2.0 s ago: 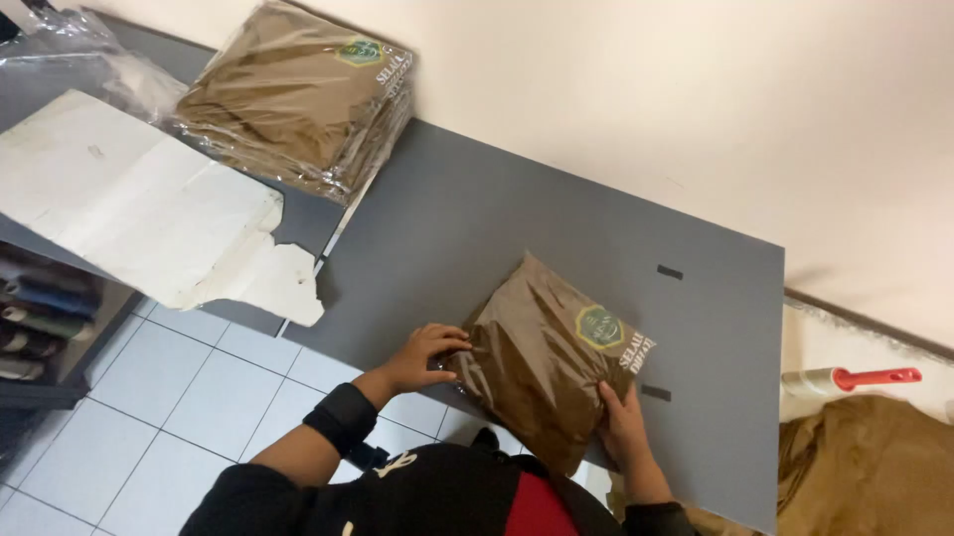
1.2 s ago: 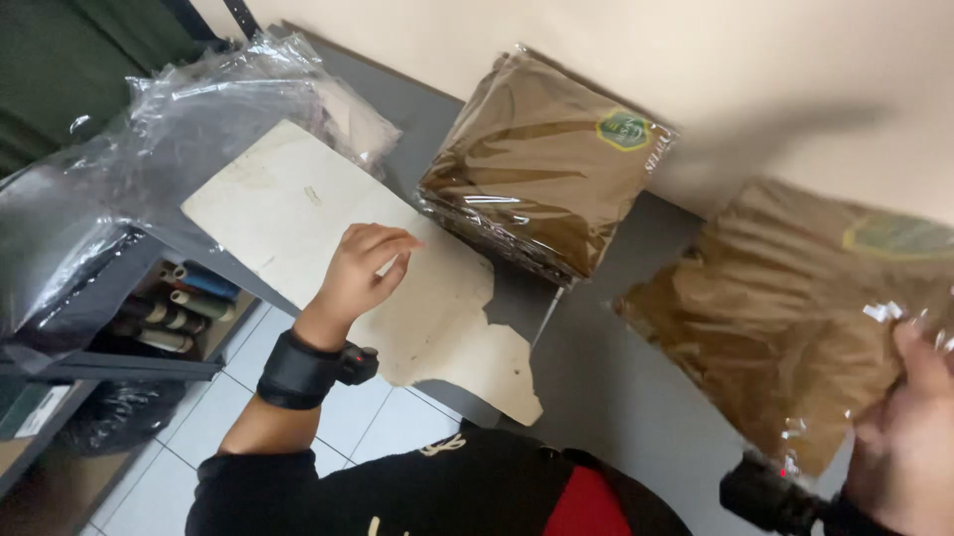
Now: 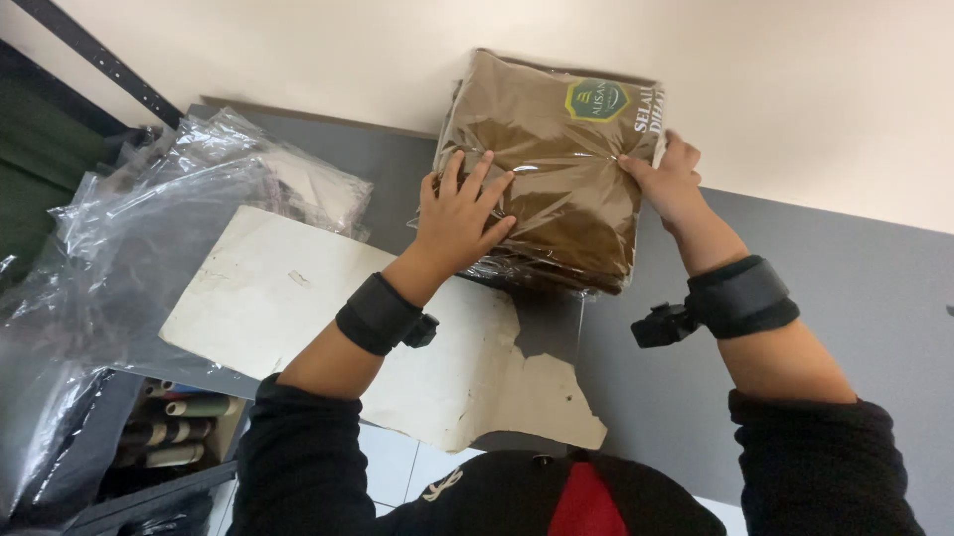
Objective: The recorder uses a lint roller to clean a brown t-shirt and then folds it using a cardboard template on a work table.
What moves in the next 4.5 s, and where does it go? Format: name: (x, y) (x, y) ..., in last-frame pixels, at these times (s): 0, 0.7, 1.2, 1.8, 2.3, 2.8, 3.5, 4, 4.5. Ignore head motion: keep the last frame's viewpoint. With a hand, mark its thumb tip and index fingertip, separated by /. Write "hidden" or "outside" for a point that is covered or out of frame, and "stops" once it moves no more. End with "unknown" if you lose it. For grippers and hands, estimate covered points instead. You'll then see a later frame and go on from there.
left hand: (512, 221)/(509, 177) (496, 304)/(504, 263) (573, 486)/(601, 466) (772, 513)/(788, 468) (746, 487)/(744, 479) outside outside outside outside
right hand: (625, 165)/(656, 150) (661, 181)/(674, 145) (792, 531)/(789, 493) outside outside outside outside outside outside

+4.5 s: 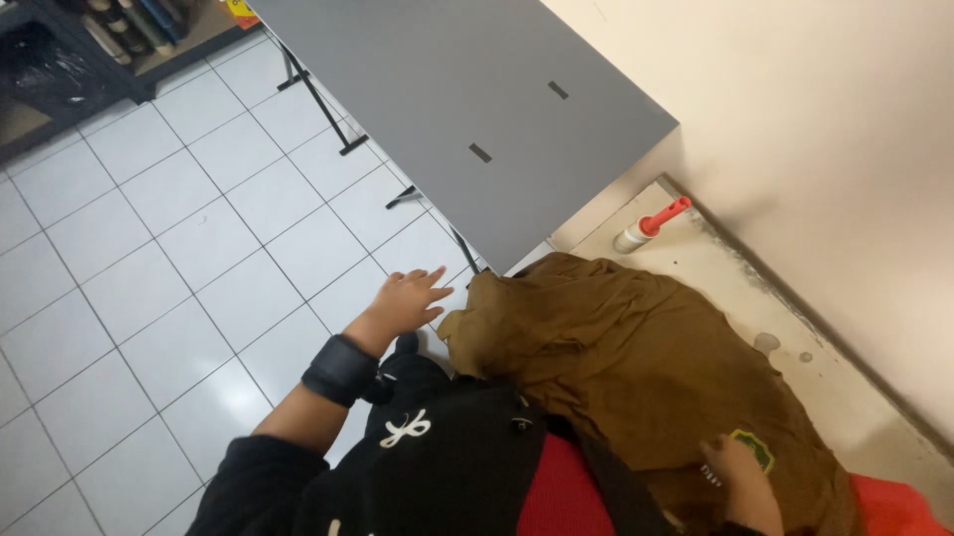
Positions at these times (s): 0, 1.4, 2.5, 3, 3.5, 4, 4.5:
brown t-shirt with green logo: (641, 395) (635, 388) (622, 401) (600, 397) stops
left hand: (439, 311)/(450, 290) (491, 370)/(521, 333) (520, 349)/(523, 343) (507, 350)/(512, 342) (509, 353)/(512, 347) (513, 351)/(518, 344) (514, 356)/(521, 349)
right hand: (700, 443)/(715, 440) (722, 417)/(765, 405) (703, 432)/(740, 438) (643, 455)/(657, 441) (638, 464)/(652, 445) (645, 461)/(658, 436) (651, 452)/(663, 431)

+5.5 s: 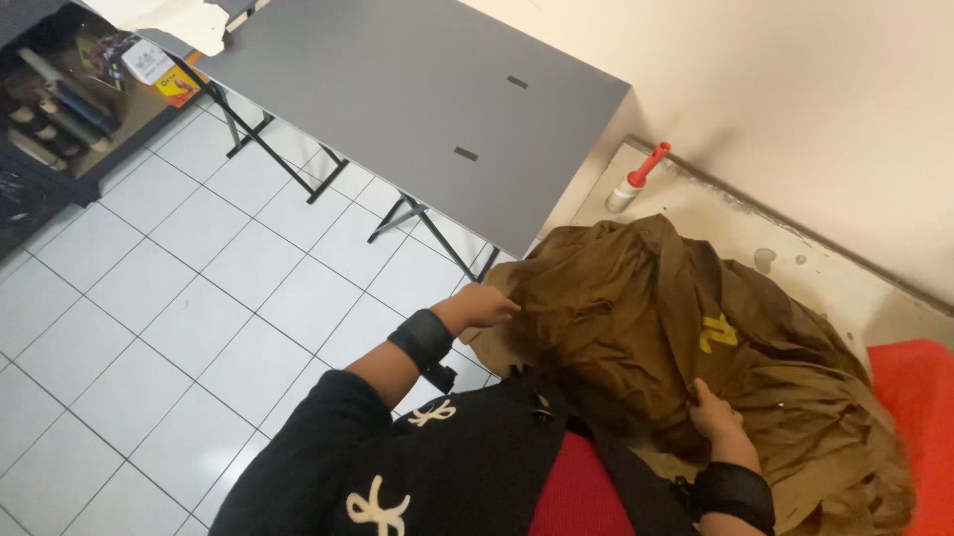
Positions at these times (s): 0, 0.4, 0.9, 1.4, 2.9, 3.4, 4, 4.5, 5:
brown t-shirt with green logo: (619, 335) (566, 289) (398, 282) (341, 246) outside outside outside outside outside
left hand: (507, 315)/(519, 308) (399, 288)/(410, 281) (390, 274)/(429, 233) (287, 235)/(293, 221) outside outside outside outside outside
right hand: (688, 400)/(692, 385) (656, 357)/(652, 334) (382, 316)/(361, 332) (371, 250)/(354, 255) unknown

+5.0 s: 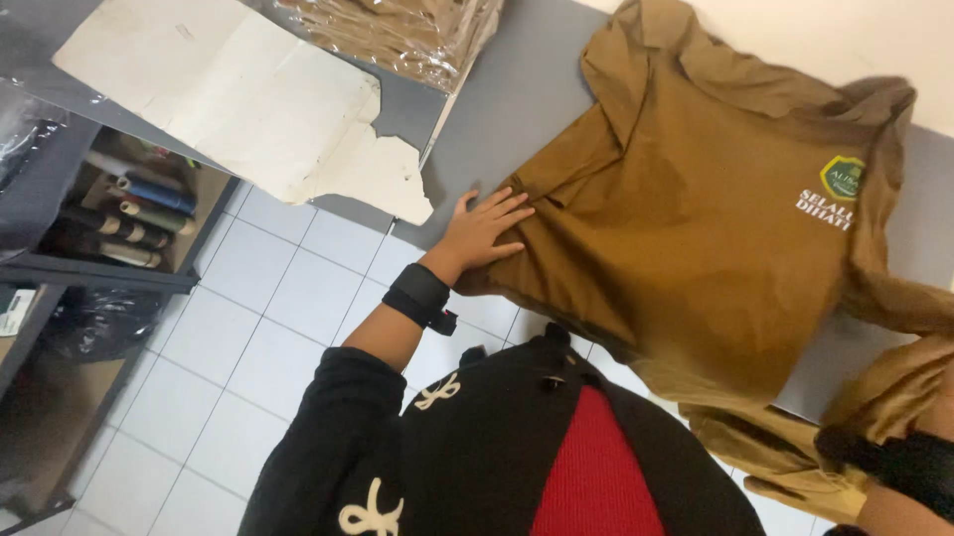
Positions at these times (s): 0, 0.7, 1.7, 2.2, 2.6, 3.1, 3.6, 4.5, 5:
brown t-shirt with green logo: (715, 223) (706, 225) (730, 216) (728, 233) (743, 201) (732, 194) (721, 190) (704, 202) (698, 199)
lint roller with red handle: outside outside outside outside (865, 314) (728, 309) (712, 310) (736, 305) (720, 302)
left hand: (520, 252)/(531, 214) (520, 244)/(530, 209) (526, 263)/(539, 218) (533, 281)/(543, 239) (535, 273)/(544, 230) (534, 248)/(544, 206) (536, 241)/(545, 199) (524, 239)/(531, 199) (512, 242)/(519, 204)
right hand: (842, 355)/(877, 337) (748, 330)/(779, 307) (889, 334)/(916, 316) outside unknown

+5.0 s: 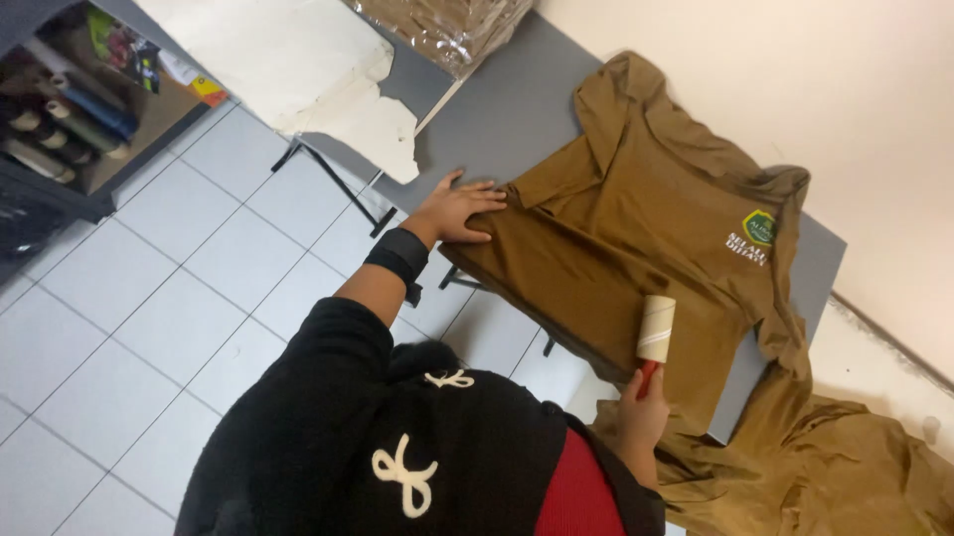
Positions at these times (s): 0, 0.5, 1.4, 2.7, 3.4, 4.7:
lint roller with red handle: (653, 345) (654, 345) (651, 350) (670, 352) (671, 345) (576, 314)
right hand: (637, 375)/(659, 367) (639, 378)/(660, 371) (642, 381)/(666, 379) (655, 384)/(683, 384) (659, 377)/(688, 377) (589, 356)/(608, 347)

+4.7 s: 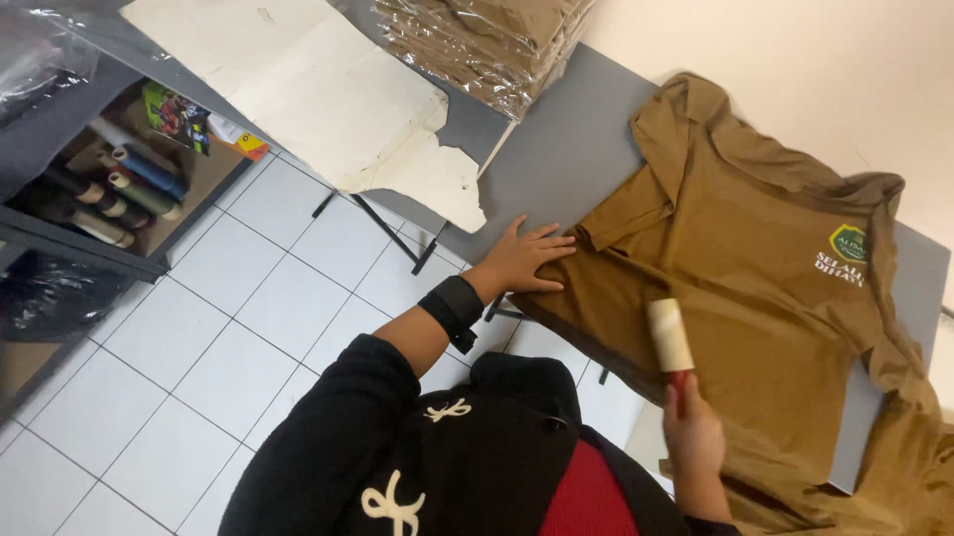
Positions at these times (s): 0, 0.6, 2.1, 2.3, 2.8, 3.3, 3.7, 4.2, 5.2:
brown t-shirt with green logo: (745, 283) (738, 278) (739, 272) (744, 277) (754, 281) (762, 270) (753, 266) (740, 277) (739, 288)
lint roller with red handle: (674, 353) (814, 414) (757, 384) (634, 340) (832, 436) (835, 409) (844, 378) (828, 357) (787, 417)
left hand: (560, 288)/(571, 249) (560, 287)/(573, 248) (558, 288)/(573, 246) (559, 286)/(575, 244) (560, 281)/(571, 252) (573, 269)/(595, 232) (585, 257)/(594, 227) (597, 249)/(591, 218) (554, 294)/(577, 254)
right hand: (677, 389)/(696, 377) (782, 436)/(814, 444) (728, 411)/(759, 409) (644, 380)/(662, 363) (796, 453)/(835, 468) (791, 427)/(826, 453) (810, 416)/(828, 426) (825, 402)/(840, 402) (757, 445)/(779, 443)

